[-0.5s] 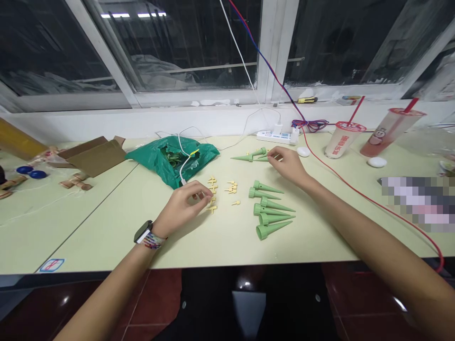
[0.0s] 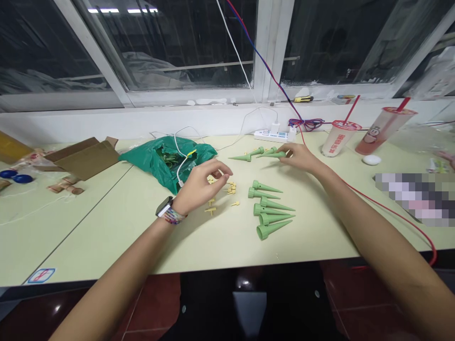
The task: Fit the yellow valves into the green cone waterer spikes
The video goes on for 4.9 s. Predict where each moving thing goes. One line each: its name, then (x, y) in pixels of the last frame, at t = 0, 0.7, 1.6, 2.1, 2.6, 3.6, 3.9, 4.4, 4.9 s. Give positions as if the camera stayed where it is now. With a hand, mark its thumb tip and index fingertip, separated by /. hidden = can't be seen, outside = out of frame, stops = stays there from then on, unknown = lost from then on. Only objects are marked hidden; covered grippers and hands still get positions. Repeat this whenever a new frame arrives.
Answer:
green cone waterer spike: (274, 155) (256, 156) (293, 143) (283, 161) (265, 177) (262, 176) stops
yellow valve: (274, 151) (254, 166) (228, 162) (214, 160) (227, 173) (246, 188) (247, 191) (250, 191) (250, 195)
left hand: (228, 175)/(231, 178) (262, 169)/(255, 176) (237, 160)/(234, 164) (221, 162)/(216, 166) (233, 173)/(231, 174) (252, 192)/(247, 191) (246, 194)/(246, 195) (248, 189)/(244, 201) (249, 189)/(240, 204)
right hand: (281, 160)/(276, 156) (258, 164)/(266, 177) (292, 135)/(296, 151) (284, 156)/(281, 161) (267, 180)/(265, 182) (252, 188)/(256, 195) (253, 189)/(260, 199) (254, 189)/(261, 200) (252, 201)/(257, 206)

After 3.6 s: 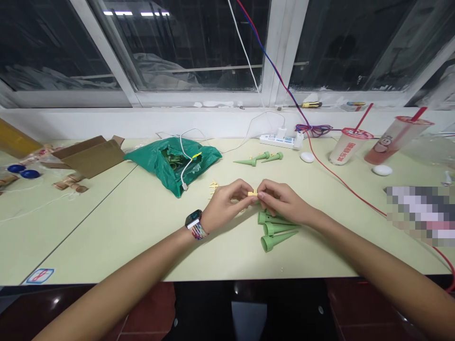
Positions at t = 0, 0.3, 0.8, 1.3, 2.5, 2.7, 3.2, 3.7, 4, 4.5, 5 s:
yellow valve: (252, 194) (252, 197) (256, 198) (255, 203) (259, 203) (259, 202) (261, 202) (261, 198) (261, 199) (261, 197) (267, 189)
left hand: (258, 199)/(252, 198) (251, 201)/(251, 201) (255, 196)/(249, 208) (256, 196)/(246, 211) (260, 208)/(255, 205) (257, 203)/(255, 204) (256, 206)/(259, 202) (253, 200)/(261, 189) (253, 201)/(257, 199) (253, 198)/(255, 196) (240, 186)/(242, 185)
right hand: (259, 195)/(261, 202) (259, 196)/(265, 207) (261, 197)/(267, 207) (258, 208)/(263, 213) (260, 208)/(265, 216) (259, 206)/(263, 214) (260, 206)/(261, 212) (262, 202)/(263, 208) (261, 204)/(262, 210) (261, 201)/(263, 208) (266, 194)/(267, 200)

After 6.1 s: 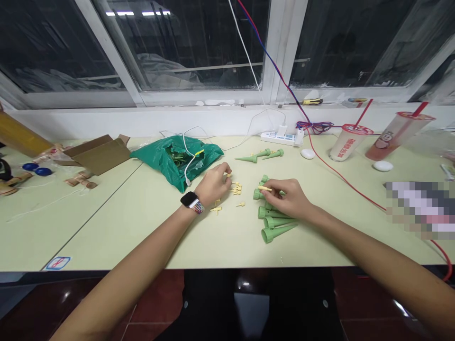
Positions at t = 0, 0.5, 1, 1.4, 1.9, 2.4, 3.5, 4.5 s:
yellow valve: (264, 189) (264, 189) (263, 190) (264, 188) (264, 188) (260, 196) (204, 219) (216, 223)
small yellow valve pin: (229, 174) (237, 177) (248, 177) (247, 176) hidden hidden hidden hidden
left hand: (228, 178)/(232, 175) (233, 177)/(239, 175) (234, 174)/(239, 173) (250, 174)/(244, 176) (239, 176)/(243, 175) (254, 187)/(256, 185) (201, 222)/(200, 225) (215, 227)/(215, 223)
right hand: (264, 192)/(266, 198) (264, 193)/(267, 199) (262, 193)/(267, 200) (264, 192)/(269, 198) (263, 192)/(270, 199) (258, 201)/(263, 206) (261, 197)/(260, 206) (261, 196)/(260, 205)

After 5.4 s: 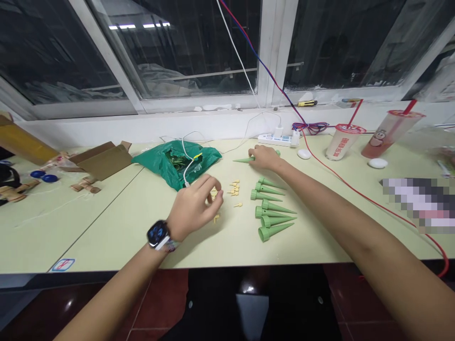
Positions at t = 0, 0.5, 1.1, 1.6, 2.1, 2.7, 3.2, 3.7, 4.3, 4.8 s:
green cone waterer spike: (245, 160) (255, 160) (250, 155) (246, 152) (249, 159) (247, 157) (246, 162) (195, 130) (263, 165) (276, 176)
yellow valve: hidden hidden hidden hidden (249, 171) (248, 169) (263, 160) (278, 151) (281, 158) (293, 152)
left hand: (220, 193)/(220, 194) (242, 166)/(238, 166) (247, 148)/(246, 163) (252, 165)/(252, 158) (253, 170)/(249, 168) (253, 167)/(247, 166) (248, 171)/(248, 166) (212, 142)/(205, 140) (264, 172)/(265, 170) (270, 175)/(276, 174)
right hand: (249, 163)/(250, 159) (250, 163)/(254, 161) (245, 154)/(244, 152) (253, 165)/(239, 152) (250, 172)/(255, 176) (250, 169)/(256, 177) (252, 168)/(256, 178) (278, 141)/(278, 156) (283, 149)/(283, 160) (296, 143)/(294, 153)

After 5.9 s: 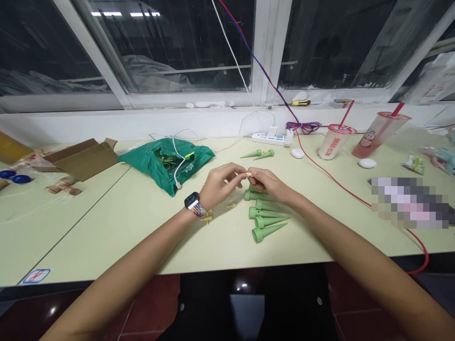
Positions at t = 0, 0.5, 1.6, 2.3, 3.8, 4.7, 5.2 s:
yellow valve: (248, 174) hidden (240, 179) (240, 179) (202, 200) hidden hidden
left hand: (247, 177)/(248, 177) (243, 179)/(240, 188) (238, 173)/(235, 188) (240, 180)/(238, 186) (200, 199)/(197, 202) (219, 197)/(220, 184) (213, 198)/(216, 191)
right hand: (249, 170)/(257, 184) (243, 179)/(250, 194) (244, 182)/(247, 188) (245, 181)/(246, 188) (235, 199)/(238, 199) (229, 201)/(225, 190) (234, 178)/(231, 170)

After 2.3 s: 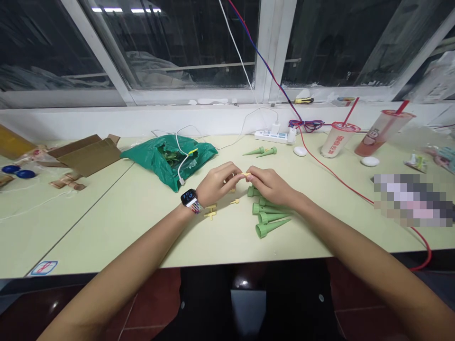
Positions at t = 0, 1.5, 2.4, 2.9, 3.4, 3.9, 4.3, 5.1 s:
green cone waterer spike: (269, 152) (269, 152) (269, 152) (269, 152) (273, 155) (258, 165) (254, 155) (229, 134)
yellow valve: (243, 175) (205, 196) hidden hidden hidden hidden hidden hidden
bunch of yellow valves: hidden (211, 197) (213, 192) (209, 192) (203, 188) stops
left hand: (243, 176)/(241, 182) (203, 195)/(200, 198) (221, 193)/(222, 181) (215, 194)/(218, 188) (196, 156)/(212, 161) (260, 170)/(262, 159) (256, 162)/(255, 160) (226, 131)/(230, 137)
right hand: (248, 176)/(249, 184) (238, 195)/(240, 195) (231, 197)/(227, 187) (236, 175)/(233, 167) (281, 159)/(277, 155) (261, 166)/(263, 170) (255, 163)/(256, 171) (267, 162)/(265, 173)

